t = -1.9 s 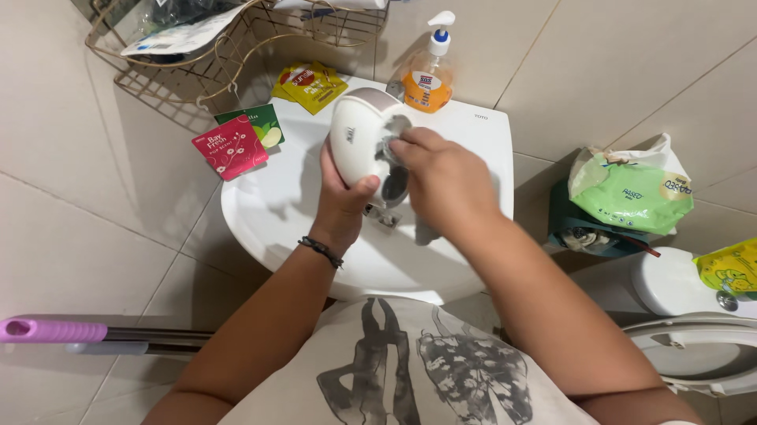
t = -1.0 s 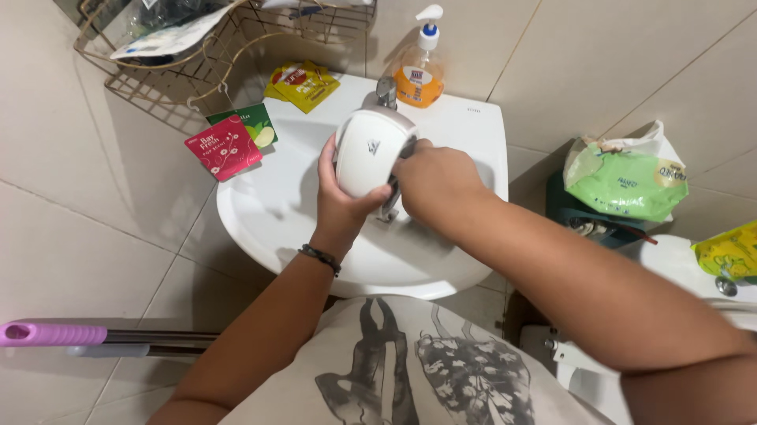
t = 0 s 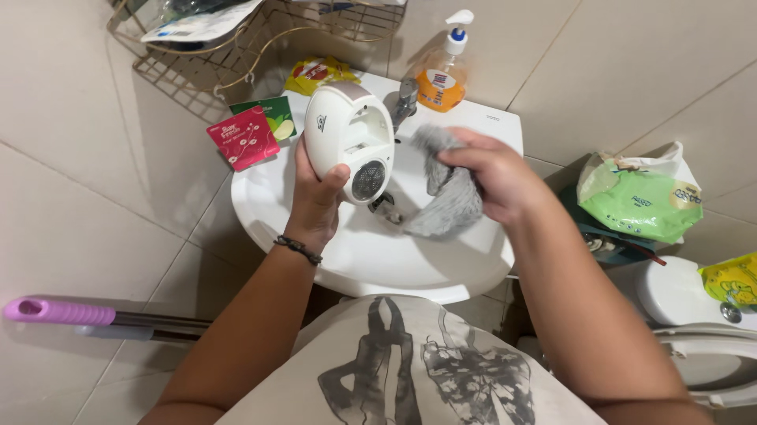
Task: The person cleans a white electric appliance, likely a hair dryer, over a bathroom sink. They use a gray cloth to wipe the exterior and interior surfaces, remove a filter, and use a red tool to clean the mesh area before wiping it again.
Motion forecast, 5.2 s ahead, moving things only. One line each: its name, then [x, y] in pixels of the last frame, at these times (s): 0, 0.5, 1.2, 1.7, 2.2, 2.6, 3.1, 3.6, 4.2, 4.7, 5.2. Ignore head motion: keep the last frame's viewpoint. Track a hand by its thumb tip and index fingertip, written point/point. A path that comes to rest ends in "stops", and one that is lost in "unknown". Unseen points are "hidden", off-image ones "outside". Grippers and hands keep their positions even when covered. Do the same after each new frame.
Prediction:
white oval appliance: [350, 143] [357, 139] [370, 150] [360, 153] [374, 151] [376, 151] [391, 161] [386, 164] [380, 155] [383, 148] [380, 149]
gray knitted cloth: [446, 189] [417, 197] [415, 229] [442, 184] [402, 194] [421, 223] [428, 233] [438, 233] [453, 172] [415, 201] [411, 247]
left hand: [344, 168]/[325, 123] [351, 166]/[328, 124] [379, 176]/[347, 127] [364, 164]/[329, 134] [377, 163]/[347, 130] [382, 173]/[351, 127] [388, 173]/[372, 142] [388, 177]/[364, 151] [360, 203]/[349, 114] [382, 193]/[352, 116] [382, 189]/[357, 130]
right hand: [446, 155]/[430, 135] [439, 172]/[420, 165] [404, 179]/[378, 165] [439, 152]/[423, 138] [398, 167]/[390, 153] [408, 169]/[392, 162] [419, 180]/[398, 168] [408, 182]/[405, 179] [486, 134]/[471, 125] [416, 187]/[398, 164] [397, 195]/[400, 190]

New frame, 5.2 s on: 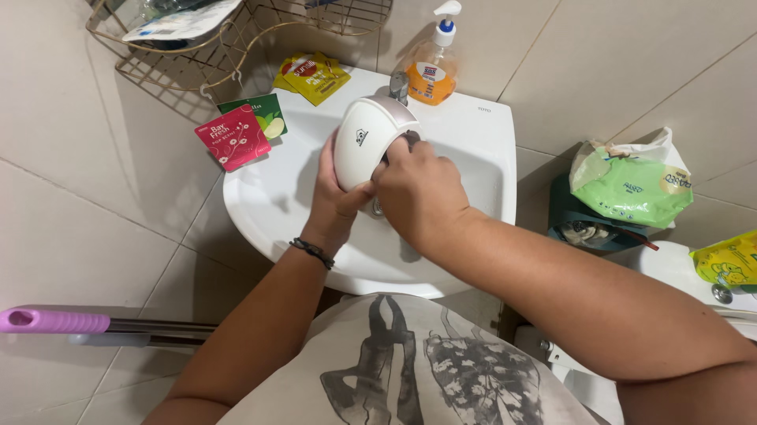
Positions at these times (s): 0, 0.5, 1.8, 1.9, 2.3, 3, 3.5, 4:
white oval appliance: [371, 144] [377, 151] [380, 147] [381, 151] [367, 149] [377, 160] [365, 146] [377, 157]
gray knitted cloth: [406, 242] [412, 141] [410, 234] [412, 238] [435, 176] [429, 220] [436, 197] [380, 140]
left hand: [374, 185]/[347, 125] [379, 184]/[359, 141] [388, 189]/[348, 122] [389, 190]/[348, 129] [348, 143]/[353, 139] [366, 147]/[378, 149] [350, 142]/[344, 133] [360, 153]/[383, 148]
right hand: [390, 190]/[392, 185] [400, 195]/[400, 187] [414, 189]/[400, 176] [415, 192]/[405, 178] [451, 123]/[436, 109] [398, 168]/[381, 144] [454, 162]/[435, 150] [397, 158]/[382, 139]

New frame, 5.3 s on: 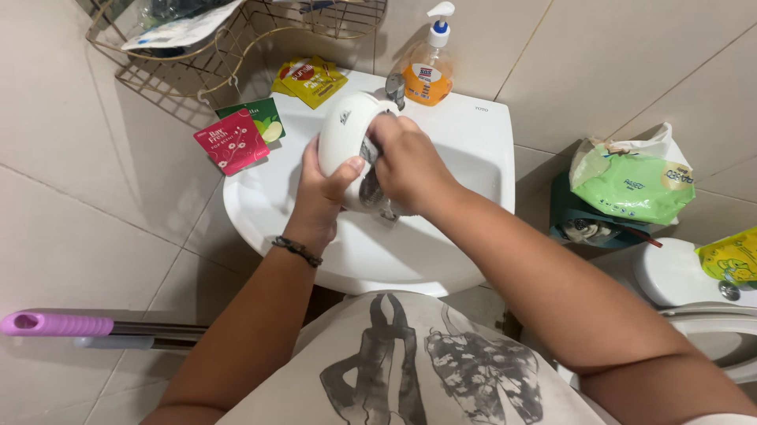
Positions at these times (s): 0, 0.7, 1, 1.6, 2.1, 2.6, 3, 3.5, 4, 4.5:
white oval appliance: [354, 148] [346, 152] [377, 156] [371, 142] [400, 157] [405, 162] [403, 156] [370, 146] [371, 146] [356, 150]
gray knitted cloth: [381, 189] [444, 166] [458, 171] [421, 197] [476, 203] [445, 234] [440, 250] [433, 229] [386, 182] [386, 222]
left hand: [356, 162]/[333, 131] [332, 192]/[312, 120] [364, 208]/[339, 117] [372, 198]/[332, 109] [386, 222]/[359, 114] [400, 215]/[369, 125] [407, 212]/[362, 121] [381, 203]/[327, 120] [387, 192]/[333, 127] [369, 194]/[320, 135]
right hand: [386, 158]/[371, 137] [465, 127]/[460, 108] [512, 148]/[507, 126] [484, 179]/[459, 168] [533, 149]/[517, 147] [451, 194]/[432, 175] [429, 200]/[439, 199] [409, 179]/[397, 179] [407, 170]/[394, 156] [385, 181]/[377, 168]

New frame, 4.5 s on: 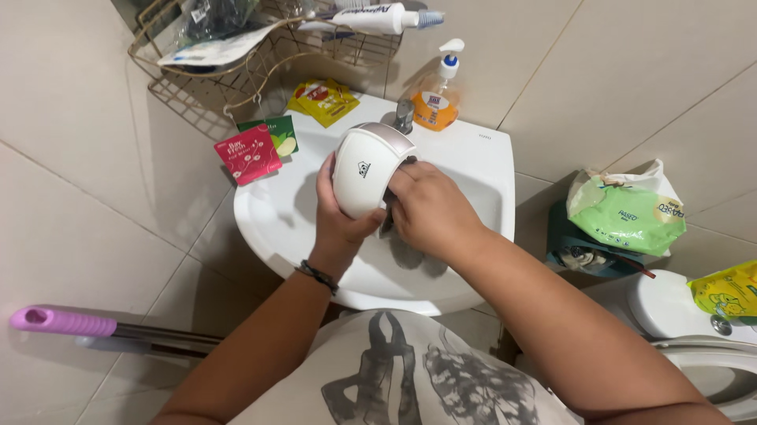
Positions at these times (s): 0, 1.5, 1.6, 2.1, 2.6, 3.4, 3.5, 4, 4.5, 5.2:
white oval appliance: [371, 171] [377, 174] [378, 175] [360, 170] [387, 194] [397, 191] [397, 190] [390, 181] [386, 178] [377, 176]
gray knitted cloth: [409, 246] [412, 246] [406, 241] [412, 220] [484, 138] [487, 147] stops
red toothbrush: [634, 266] [634, 266] [634, 266] [634, 266] [634, 266] [648, 263] [647, 266] [649, 265] [659, 291] [659, 321]
left hand: [383, 214]/[337, 154] [397, 214]/[337, 155] [399, 216]/[339, 153] [369, 200]/[329, 154] [375, 250]/[352, 158] [390, 231]/[368, 161] [391, 229]/[366, 161] [386, 220]/[359, 154] [375, 215]/[358, 150] [359, 216]/[350, 149]
right hand: [399, 203]/[392, 189] [400, 197]/[391, 186] [407, 200]/[393, 190] [430, 172]/[426, 160] [493, 131]/[498, 117] [648, 279]/[669, 273] [647, 277]/[661, 276] [656, 275]/[658, 274] [673, 323]/[677, 317] [645, 351]/[635, 347]

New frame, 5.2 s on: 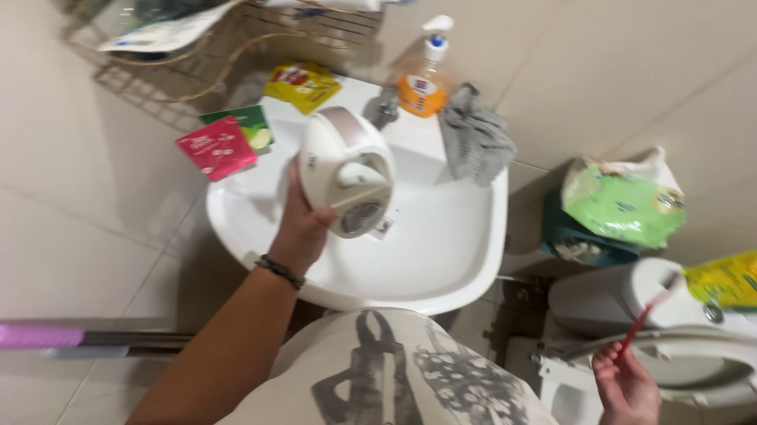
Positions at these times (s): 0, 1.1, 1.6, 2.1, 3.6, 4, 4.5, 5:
white oval appliance: [347, 171] [349, 171] [345, 166] [343, 164] [347, 166] [357, 164] [314, 172] [346, 171]
red toothbrush: [645, 314] [376, 205] [361, 195] [377, 200] [385, 201] [411, 194] [621, 271] [593, 258]
left hand: [324, 216]/[319, 143] [338, 223]/[316, 135] [335, 220]/[311, 133] [339, 217]/[304, 132] [331, 216]/[321, 134] [352, 218]/[320, 133] [306, 216]/[286, 149] [340, 213]/[315, 143]
right hand: [631, 342]/[622, 339] [471, 189]/[484, 186] [463, 169]/[476, 167] [476, 187]/[490, 183] [461, 185]/[475, 184] [473, 184]/[486, 182] [621, 296]/[612, 298] [580, 272]/[586, 271]

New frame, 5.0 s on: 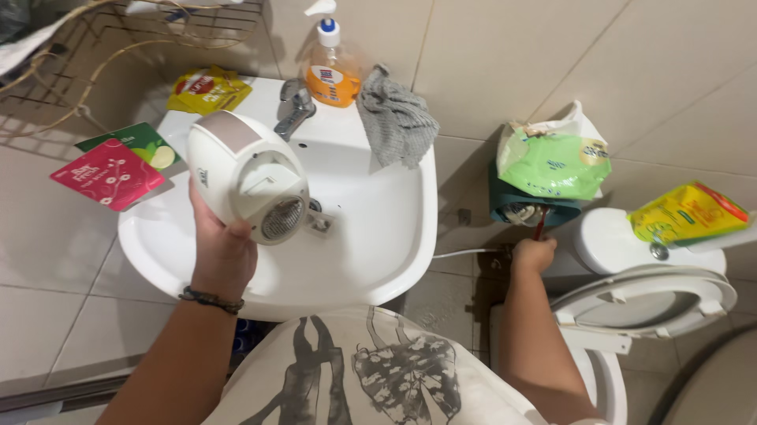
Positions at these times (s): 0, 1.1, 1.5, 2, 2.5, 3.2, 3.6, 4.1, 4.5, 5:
white oval appliance: [248, 177] [223, 182] [214, 176] [234, 177] [243, 178] [253, 182] [256, 181] [211, 178] [236, 178] [235, 169]
gray knitted cloth: [395, 120] [395, 120] [402, 123] [293, 223] [255, 217] [288, 252] [306, 262] [301, 221] [306, 218] [305, 214]
red toothbrush: [541, 224] [492, 242] stops
left hand: [236, 225]/[216, 150] [207, 237]/[192, 158] [199, 235]/[178, 149] [214, 230]/[205, 146] [246, 231]/[204, 149] [263, 235]/[212, 158] [265, 230]/[212, 157] [193, 227]/[183, 153] [229, 243]/[193, 142] [229, 222]/[198, 143]
right hand: [532, 239]/[539, 237] [425, 155]/[444, 136] [436, 102]/[452, 89] [324, 193]/[318, 166] [286, 219]/[250, 212] [301, 206]/[252, 190] [310, 208]/[281, 196] [333, 172]/[311, 143] [341, 213]/[312, 188] [323, 206]/[300, 183]

